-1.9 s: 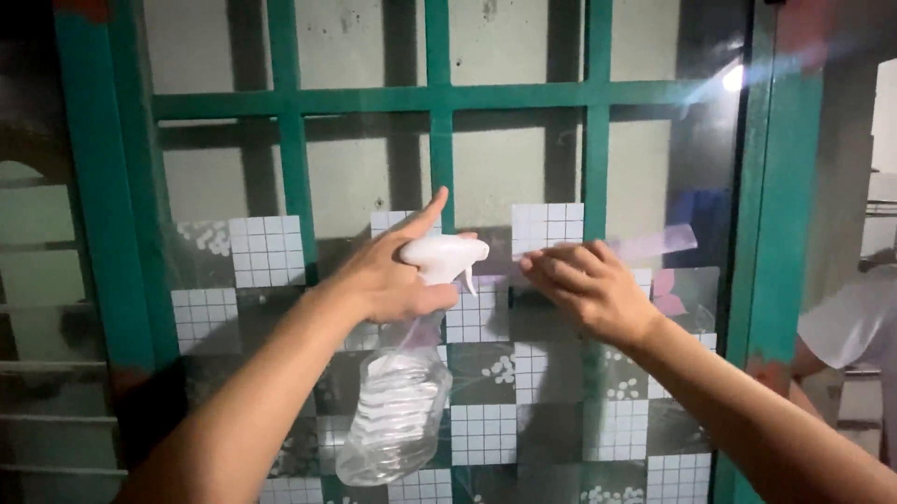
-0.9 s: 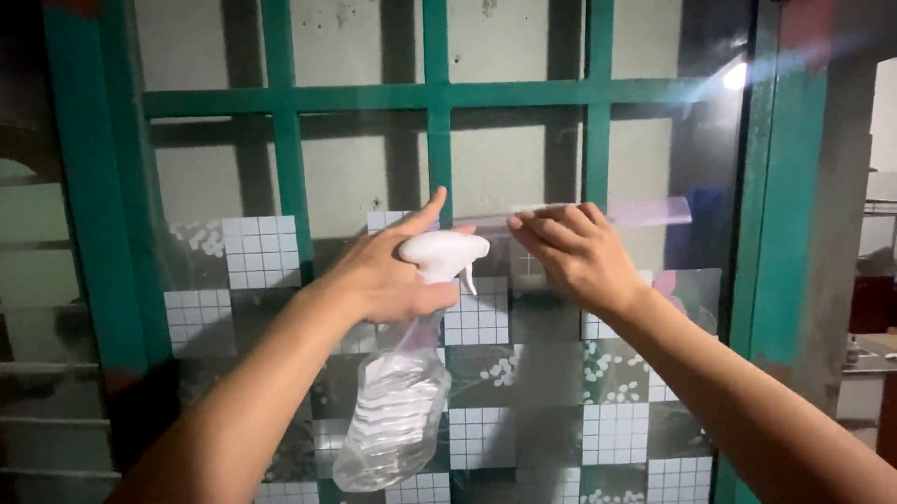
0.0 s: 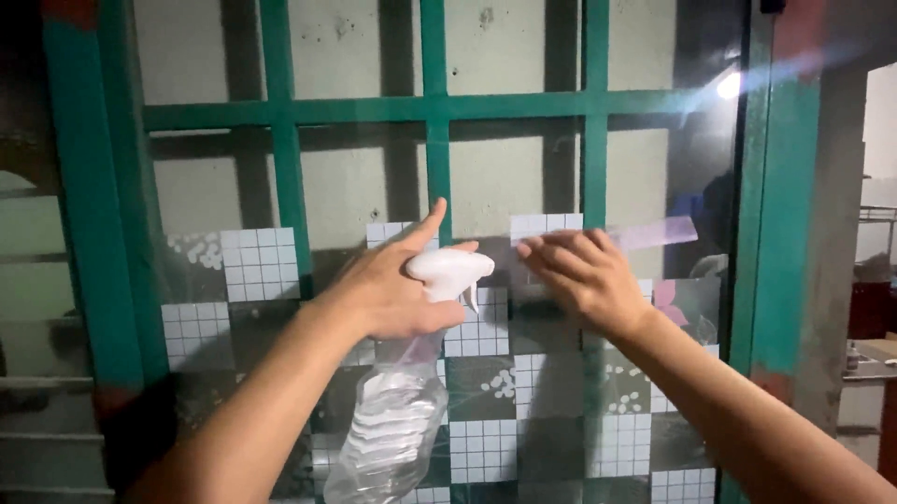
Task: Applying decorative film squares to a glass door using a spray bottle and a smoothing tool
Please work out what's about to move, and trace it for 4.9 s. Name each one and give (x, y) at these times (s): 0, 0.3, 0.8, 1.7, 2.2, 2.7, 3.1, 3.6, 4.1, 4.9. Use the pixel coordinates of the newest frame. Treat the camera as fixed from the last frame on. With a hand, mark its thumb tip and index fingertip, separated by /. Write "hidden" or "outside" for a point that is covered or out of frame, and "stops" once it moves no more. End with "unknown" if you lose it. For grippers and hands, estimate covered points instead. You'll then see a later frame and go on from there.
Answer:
translucent purple ruler: (572, 248) (561, 268) (560, 264) (583, 274) (570, 224) (586, 248) (581, 275) (578, 278) (570, 280) (568, 239)
left hand: (458, 323)/(444, 206) (457, 324)/(443, 205) (459, 324)/(445, 205) (451, 312)/(436, 206) (469, 316)/(435, 210) (452, 312)/(431, 210) (464, 319)/(432, 211) (467, 317)/(433, 209) (468, 319)/(437, 209) (483, 321)/(440, 210)
right hand: (535, 259)/(520, 255) (528, 281)/(516, 279) (524, 281)/(513, 278) (548, 294)/(529, 292) (536, 242)/(524, 240) (550, 272)/(532, 263) (547, 293)/(531, 290) (546, 296)/(530, 296) (531, 299)/(519, 298) (530, 256)/(517, 258)

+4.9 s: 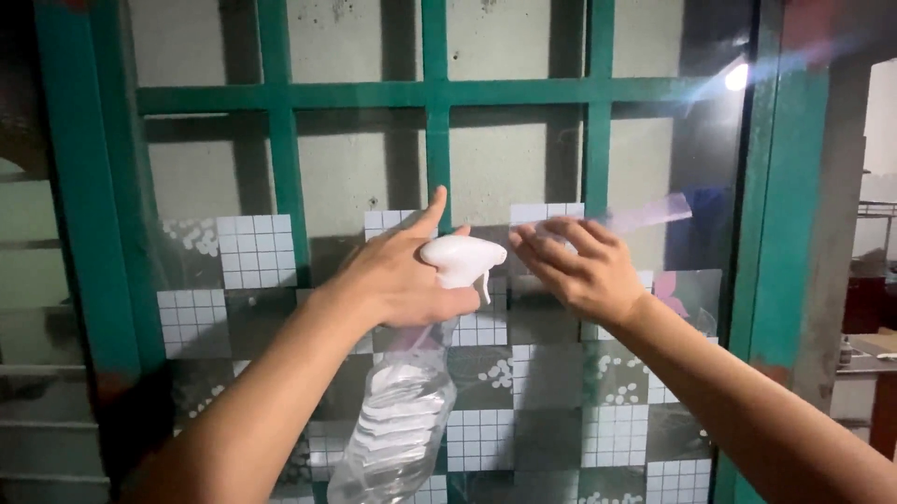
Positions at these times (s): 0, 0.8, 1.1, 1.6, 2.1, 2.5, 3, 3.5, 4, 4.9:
translucent purple ruler: (568, 230) (560, 221) (601, 205) (650, 274) (634, 275) (636, 267) (644, 247) (628, 264) (626, 256) (626, 252)
left hand: (480, 311)/(438, 199) (487, 306)/(440, 200) (450, 299)/(429, 202) (459, 290)/(441, 191) (456, 306)/(427, 201) (472, 305)/(435, 199) (453, 309)/(425, 202) (461, 310)/(426, 201) stops
right hand: (529, 247)/(516, 249) (524, 242)/(511, 244) (561, 222)/(546, 224) (600, 265)/(624, 264) (598, 259)/(607, 266) (595, 254)/(606, 261) (595, 236)/(607, 241) (589, 251)/(599, 256) (579, 251)/(588, 251) (582, 238)/(595, 244)

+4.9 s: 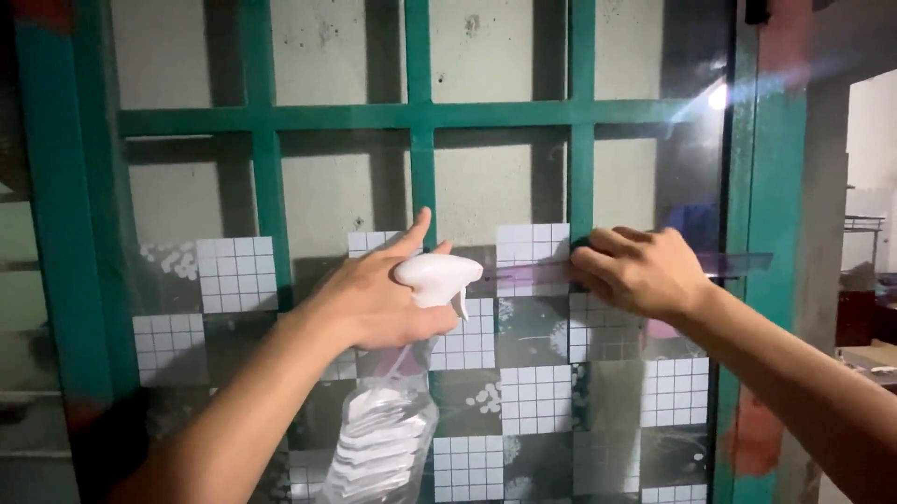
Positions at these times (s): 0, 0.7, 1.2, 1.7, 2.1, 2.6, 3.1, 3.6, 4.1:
translucent purple ruler: (617, 269) (607, 251) (614, 251) (619, 244) (616, 239) (619, 262) (624, 246) (622, 252) (627, 261)
right hand: (573, 255)/(586, 261) (558, 244)/(577, 246) (565, 250)/(581, 250) (569, 241)/(591, 241) (568, 233)/(586, 237) (565, 256)/(583, 256) (569, 247)/(586, 247) (573, 240)/(592, 244) (585, 249)/(599, 257)

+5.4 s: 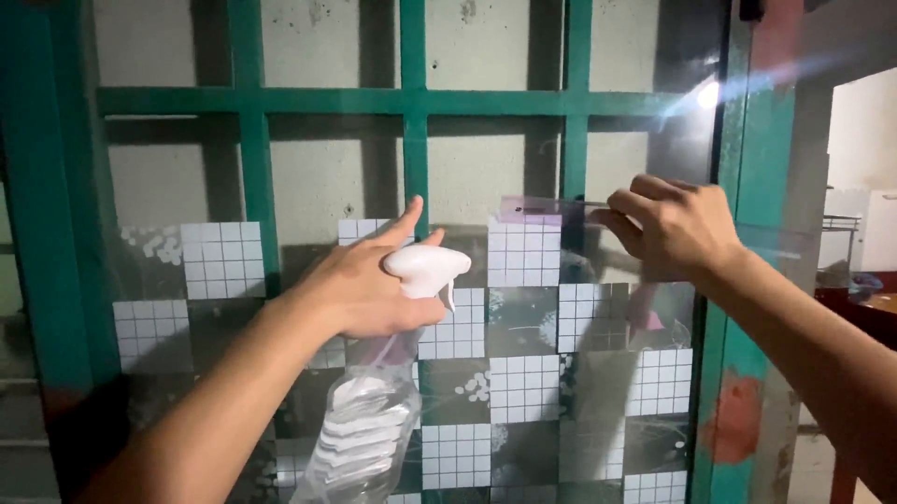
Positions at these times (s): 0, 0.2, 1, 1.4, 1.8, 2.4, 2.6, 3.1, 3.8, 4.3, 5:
translucent purple ruler: (659, 227) (647, 253) (665, 226) (659, 241) (670, 229) (658, 237) (657, 231) (638, 249) (622, 244) (626, 239) (631, 229)
left hand: (443, 323)/(427, 212) (439, 324)/(428, 215) (436, 325)/(435, 220) (434, 310)/(426, 200) (430, 311)/(428, 204) (429, 307)/(426, 202) (431, 311)/(426, 202) (433, 310)/(430, 204) (434, 324)/(427, 212) stops
right hand: (596, 216)/(612, 217) (592, 238)/(606, 239) (602, 218)/(620, 217) (598, 233)/(621, 232) (613, 216)/(634, 219) (595, 227)/(621, 224) (591, 224)/(610, 220) (574, 239)/(594, 232) (561, 236)/(578, 236) (560, 224)/(578, 227) (577, 218)/(587, 221)

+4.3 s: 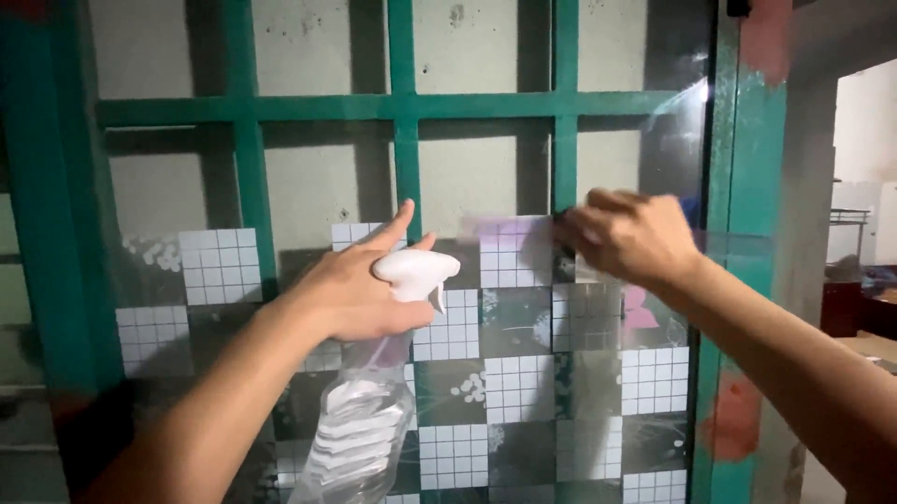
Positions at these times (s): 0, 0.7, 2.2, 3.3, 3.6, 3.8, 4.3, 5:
clear spray bottle with white trigger head: (369, 385) (366, 383) (368, 382) (367, 381) (365, 382) (366, 381) (364, 385) (340, 384)
translucent purple ruler: (622, 238) (627, 228) (599, 246) (598, 270) (596, 260) (596, 251) (643, 242) (627, 279)
left hand: (424, 326)/(425, 223) (421, 330)/(417, 220) (430, 326)/(423, 219) (425, 325)/(430, 229) (422, 325)/(428, 228) (425, 327)/(428, 224) (420, 330)/(426, 236) (401, 309)/(392, 216)
right hand: (556, 224)/(574, 226) (573, 218)/(583, 220) (543, 235)/(562, 235) (542, 255)/(557, 252) (543, 237)/(559, 239) (547, 237)/(564, 236) (586, 233)/(601, 232) (616, 282)/(647, 292)

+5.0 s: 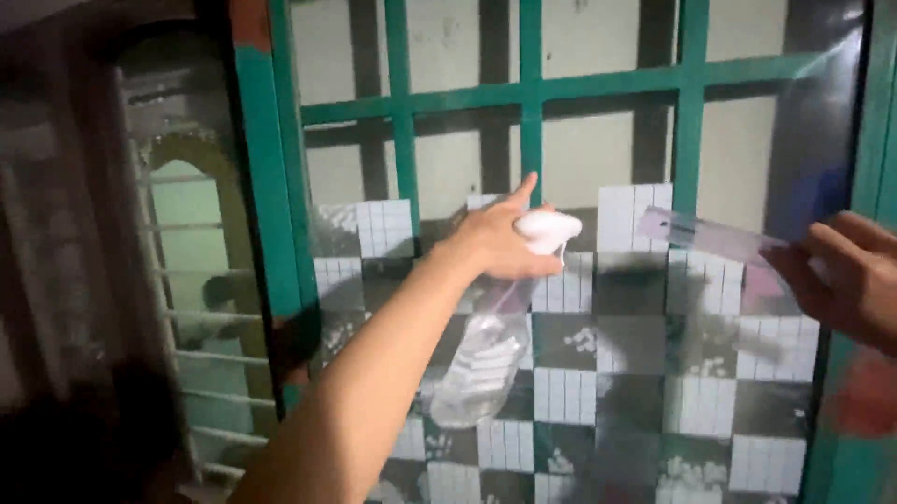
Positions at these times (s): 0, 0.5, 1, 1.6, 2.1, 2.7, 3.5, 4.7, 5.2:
clear spray bottle with white trigger head: (496, 325) (460, 484) outside outside outside outside outside outside outside
translucent purple ruler: (778, 253) (727, 398) (646, 449) outside outside outside outside hidden hidden
left hand: (556, 264)/(540, 184) (509, 430)/(531, 362) (436, 475)/(456, 455) outside outside outside outside outside outside
right hand: (769, 253)/(807, 264) (618, 375)/(640, 384) (627, 465)/(630, 450) outside outside outside outside outside outside

